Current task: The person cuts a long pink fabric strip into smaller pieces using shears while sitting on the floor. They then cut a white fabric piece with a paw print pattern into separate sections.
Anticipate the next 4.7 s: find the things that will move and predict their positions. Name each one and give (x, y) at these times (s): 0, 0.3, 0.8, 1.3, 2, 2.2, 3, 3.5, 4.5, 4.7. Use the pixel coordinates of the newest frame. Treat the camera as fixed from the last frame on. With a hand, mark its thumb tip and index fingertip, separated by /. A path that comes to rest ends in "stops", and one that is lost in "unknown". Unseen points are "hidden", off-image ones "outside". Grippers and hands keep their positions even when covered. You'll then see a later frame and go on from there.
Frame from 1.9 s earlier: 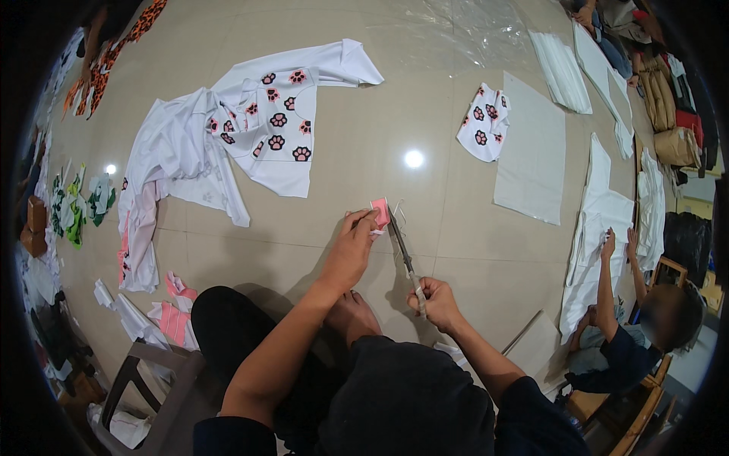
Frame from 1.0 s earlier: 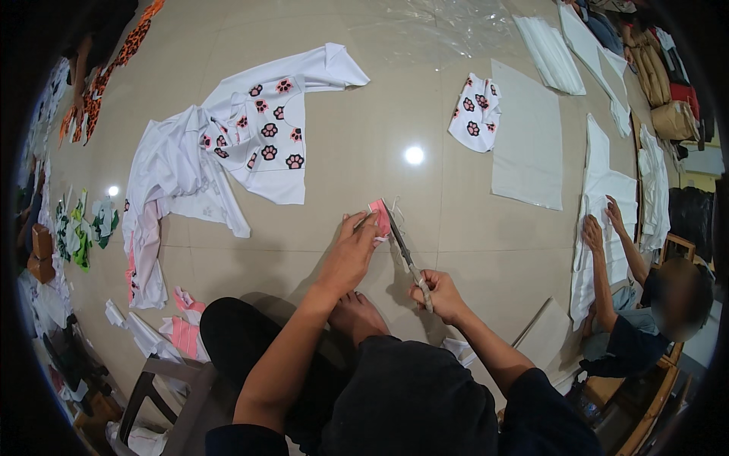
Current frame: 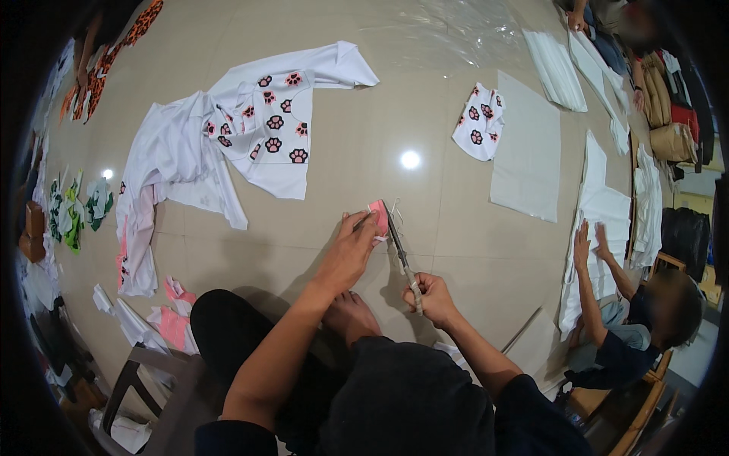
large tailor's shears: (402, 256) (403, 257) (404, 257) (402, 259) (402, 259) (402, 260) (403, 254) (402, 255) (426, 281) (440, 306)
left hand: (375, 242)/(379, 220) (376, 242)/(380, 219) (377, 241)/(380, 220) (377, 242)/(380, 220) (377, 241)/(379, 217) (376, 242)/(379, 218) (377, 242)/(379, 218) (377, 242)/(380, 220) (367, 240)/(367, 227) (366, 230)/(365, 215)
right hand: (403, 294)/(408, 294) (404, 294)/(409, 294) (404, 295)/(410, 296) (403, 297)/(407, 296) (401, 298)/(405, 297) (401, 297)/(405, 297) (402, 293)/(406, 291) (401, 292)/(405, 292) (411, 312)/(418, 314) (423, 329)/(428, 334)

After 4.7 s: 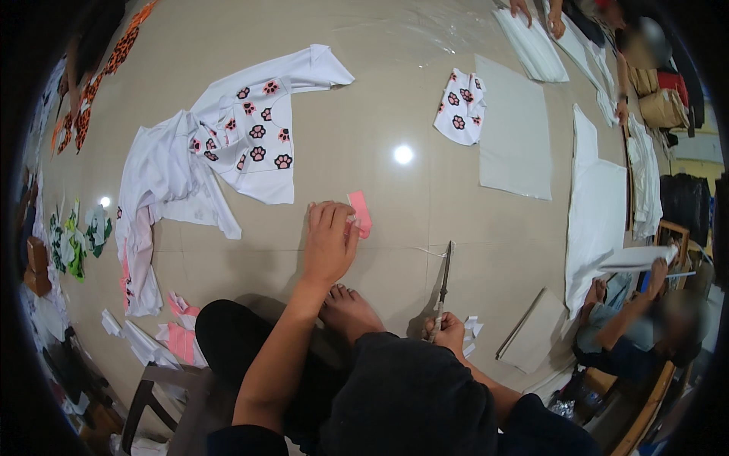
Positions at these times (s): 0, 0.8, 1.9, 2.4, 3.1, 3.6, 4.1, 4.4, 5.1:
large tailor's shears: (442, 295) (469, 354) (398, 226) (384, 220) (413, 157) (413, 206) (422, 206) (437, 196) (408, 253)
long pink fabric strip: (360, 214) (355, 232) (352, 235) (341, 226) (379, 138) (373, 172) (375, 158) (399, 41) (369, 152)
left hand: (356, 227)/(353, 212) (374, 233)/(392, 220) (317, 244)/(317, 228) (306, 201)/(311, 187) (350, 169)/(371, 199) (380, 219)/(379, 224) (385, 185)/(387, 178) (414, 10)/(408, 1) (376, 214)/(376, 213)
right hand: (427, 320)/(433, 324) (455, 376)/(460, 381) (408, 266)/(416, 246) (389, 256)/(397, 246) (386, 183)/(393, 187) (392, 236)/(398, 240) (403, 223)/(395, 229) (415, 221)/(409, 225) (398, 283)/(402, 288)

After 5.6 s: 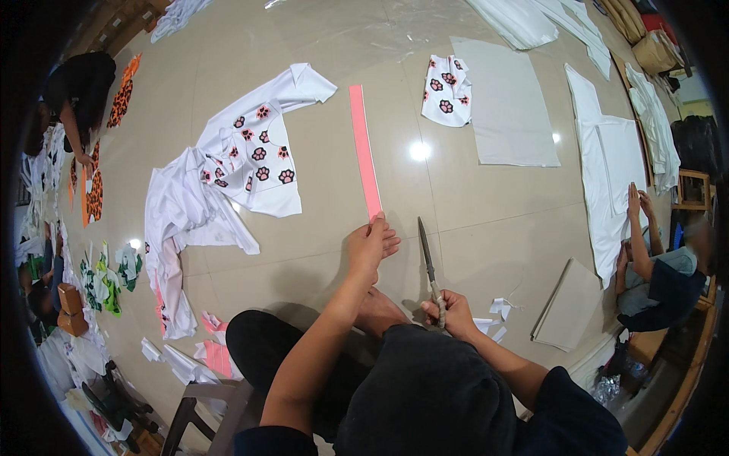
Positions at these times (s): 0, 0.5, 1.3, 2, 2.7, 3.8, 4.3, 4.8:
large tailor's shears: (432, 274) (419, 275) (408, 268) stops
right hand: (423, 303)/(431, 306) (419, 303)/(423, 309) (406, 292)/(412, 302) stops

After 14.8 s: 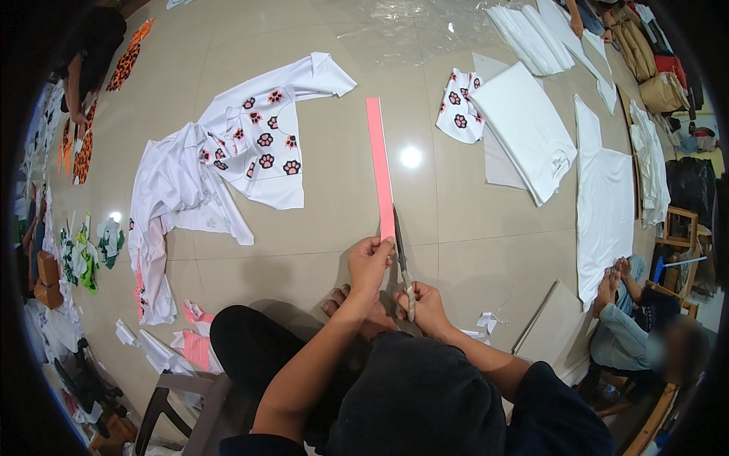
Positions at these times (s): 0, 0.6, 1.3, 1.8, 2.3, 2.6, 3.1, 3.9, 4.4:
large tailor's shears: (403, 262) (402, 259) (403, 260) (402, 254) (402, 250) (401, 248) (401, 241) (400, 248) (399, 249)
right hand: (396, 294)/(402, 298) (395, 291)/(402, 294) (395, 292)/(401, 295) (394, 285)/(401, 289) (394, 282)/(400, 286) (393, 279)/(400, 283) (393, 273)/(400, 277) (393, 279)/(399, 285) (392, 280)/(397, 284)

